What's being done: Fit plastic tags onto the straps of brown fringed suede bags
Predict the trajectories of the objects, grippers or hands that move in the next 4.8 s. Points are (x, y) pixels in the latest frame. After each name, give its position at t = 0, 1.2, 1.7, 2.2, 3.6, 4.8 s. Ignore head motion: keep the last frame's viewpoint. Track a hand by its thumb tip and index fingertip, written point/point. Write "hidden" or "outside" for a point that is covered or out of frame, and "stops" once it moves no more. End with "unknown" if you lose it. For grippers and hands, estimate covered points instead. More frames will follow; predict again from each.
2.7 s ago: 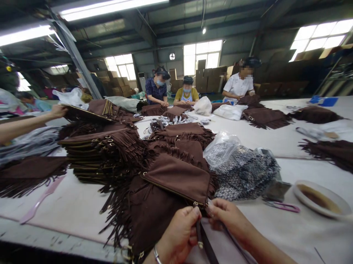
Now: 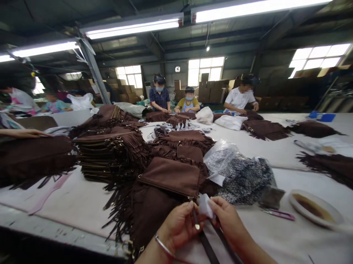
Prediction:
small translucent plastic tag: (205, 206) (214, 183) hidden hidden (208, 226) (208, 234)
left hand: (194, 203)/(197, 207) (192, 206)/(193, 216) unknown
right hand: (208, 201)/(210, 207) (219, 182)/(216, 180) (218, 147)/(220, 148) (213, 170)/(213, 172) (211, 220)/(218, 227) (209, 228)/(212, 236)

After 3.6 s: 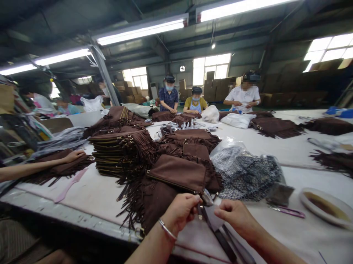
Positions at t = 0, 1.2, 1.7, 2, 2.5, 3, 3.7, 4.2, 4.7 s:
small translucent plastic tag: (214, 218) (214, 224) (210, 219) (206, 216) (204, 218) (199, 212) (192, 204) hidden hidden
left hand: (203, 197)/(202, 205) (205, 191)/(205, 197) (205, 193)/(204, 202) (201, 202)/(204, 211) (197, 209)/(198, 215) (200, 198)/(202, 209) (199, 202)/(198, 207) unknown
right hand: (217, 213)/(224, 219) (215, 219)/(218, 227) (211, 209)/(213, 216) (204, 205)/(207, 211) (204, 203)/(210, 214) (202, 206)/(203, 215) (200, 201)/(197, 204) stops

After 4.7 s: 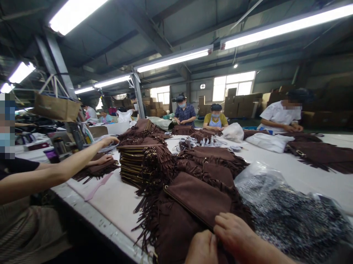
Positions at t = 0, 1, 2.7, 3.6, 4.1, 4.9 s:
left hand: (219, 232)/(221, 248) (218, 236)/(219, 256) unknown
right hand: (222, 235)/(219, 238) (219, 241)/(217, 246) outside (215, 236)/(222, 254) (218, 243)/(222, 258) (219, 248)/(217, 257)

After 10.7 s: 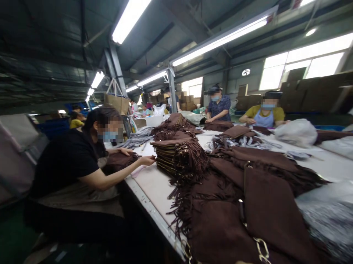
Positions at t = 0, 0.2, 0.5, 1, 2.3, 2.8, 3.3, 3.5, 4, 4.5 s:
small brown suede pouch with strap: hidden (278, 211) (284, 210) (286, 211) (282, 210) stops

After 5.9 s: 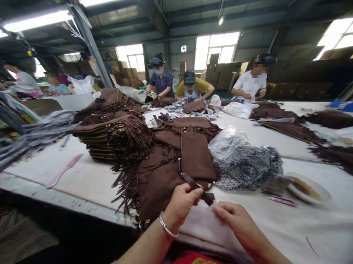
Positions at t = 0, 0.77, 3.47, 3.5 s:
small brown suede pouch with strap: (197, 155) (197, 156) (191, 150) (191, 149)
left hand: (202, 190)/(203, 190) (202, 193)/(202, 193) outside outside

